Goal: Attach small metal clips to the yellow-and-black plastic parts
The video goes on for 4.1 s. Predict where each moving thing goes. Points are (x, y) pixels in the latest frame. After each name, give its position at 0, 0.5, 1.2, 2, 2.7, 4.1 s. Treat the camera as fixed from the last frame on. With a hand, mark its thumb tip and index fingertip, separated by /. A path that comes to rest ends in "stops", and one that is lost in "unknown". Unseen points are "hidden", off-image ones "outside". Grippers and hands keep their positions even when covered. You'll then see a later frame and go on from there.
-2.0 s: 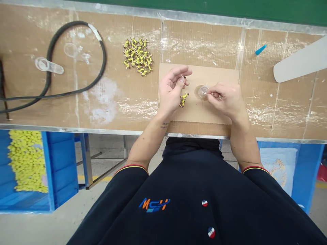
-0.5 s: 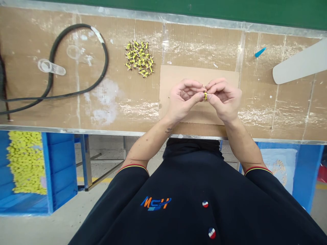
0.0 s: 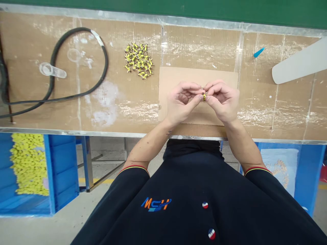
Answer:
yellow-and-black plastic part: (204, 97) (205, 98) (206, 100) (206, 99) (205, 96) (197, 95)
left hand: (204, 100)/(199, 89) (205, 100)/(201, 89) (205, 100)/(204, 87) (204, 101)/(206, 87) (205, 99)/(206, 90) (197, 93)/(198, 91)

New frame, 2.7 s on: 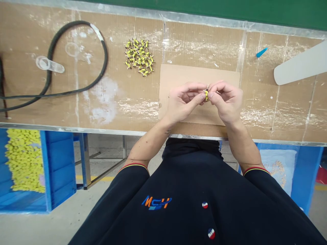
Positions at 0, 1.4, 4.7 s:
yellow-and-black plastic part: (206, 95) (199, 93) (125, 65)
left hand: (207, 98)/(208, 89) (199, 92)/(200, 90) unknown
right hand: (208, 93)/(210, 99) (203, 98)/(206, 98) unknown

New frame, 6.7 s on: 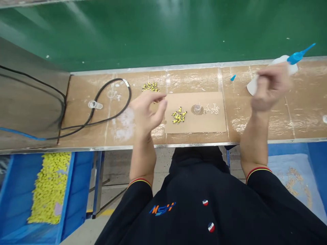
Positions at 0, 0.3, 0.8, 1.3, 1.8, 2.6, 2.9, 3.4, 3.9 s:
yellow-and-black plastic part: hidden hidden (180, 111) (180, 108) (184, 107) (192, 105) (177, 97) (180, 93) (180, 93)
small metal clip: hidden hidden hidden (214, 89) (200, 103) (198, 105) (205, 106) (202, 108) (202, 109)
left hand: (166, 99)/(168, 99) (178, 104)/(178, 103) (177, 112)/(180, 111) (179, 110)/(182, 109) (189, 102)/(192, 103) (198, 104)/(198, 107) (184, 94)/(186, 91) (182, 91)/(183, 89) (183, 91)/(183, 89)
right hand: (236, 83)/(232, 80) (215, 101)/(211, 101) (208, 105)/(207, 107) (215, 89)/(216, 90) (199, 105)/(204, 99) (197, 105)/(198, 109) (207, 106)/(207, 109) (204, 109)/(203, 112) (204, 110)/(204, 112)

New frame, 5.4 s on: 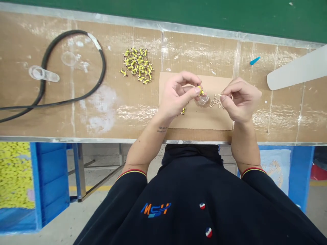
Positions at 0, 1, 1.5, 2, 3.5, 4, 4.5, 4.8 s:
yellow-and-black plastic part: (201, 91) (212, 100) (211, 98) (212, 99) hidden (213, 105) (201, 93) hidden
small metal clip: (220, 95) (213, 97) (212, 96) (212, 97) hidden hidden hidden hidden
left hand: (202, 90)/(199, 84) (213, 101)/(215, 96) (214, 104)/(214, 95) (213, 104)/(213, 99) (211, 111)/(219, 108) (214, 106)/(208, 90) (199, 90)/(198, 83) (144, 70)/(146, 71)
right hand: (219, 95)/(221, 100) (212, 98)/(214, 101) (212, 98)/(213, 100) (211, 99)/(212, 102) (213, 108)/(215, 112) (211, 106)/(214, 109) (218, 97)/(216, 99) (227, 93)/(226, 92)

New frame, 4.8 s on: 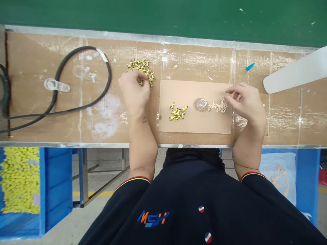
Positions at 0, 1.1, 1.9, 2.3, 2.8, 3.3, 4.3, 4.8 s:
yellow-and-black plastic part: (172, 106) (173, 105) (181, 91) (196, 106) (189, 97) (182, 89) (187, 85) (194, 92)
small metal clip: hidden hidden (220, 94) (209, 108) (207, 108) (208, 103) (204, 104) (213, 102)
left hand: (146, 79)/(148, 79) (172, 108)/(173, 106) (186, 92)/(186, 91) (212, 111)/(208, 108) (206, 107)/(207, 110) (182, 93)/(187, 85) (186, 85)/(185, 87) (195, 92)/(195, 88)
right hand: (225, 98)/(224, 96) (217, 100)/(214, 104) (221, 94)/(219, 99) (209, 111)/(224, 105) (206, 114)/(224, 99) (210, 104)/(217, 98) (208, 106)/(206, 101) (213, 105)/(226, 94)

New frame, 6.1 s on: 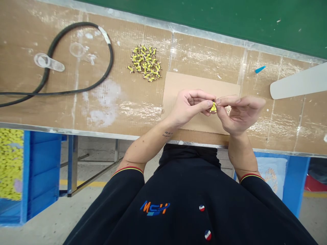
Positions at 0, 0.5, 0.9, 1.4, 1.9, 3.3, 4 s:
left hand: (217, 105)/(215, 101) (217, 104)/(216, 101) (215, 105)/(218, 103) (213, 105)/(220, 104) (214, 109)/(217, 97) (214, 112)/(216, 106) (118, 46)/(118, 52)
right hand: (215, 107)/(228, 105) (215, 107)/(218, 109) (213, 110)/(221, 107) (215, 107)/(231, 97) (212, 106)/(230, 97) (215, 109)/(222, 108) (239, 95)/(243, 95)

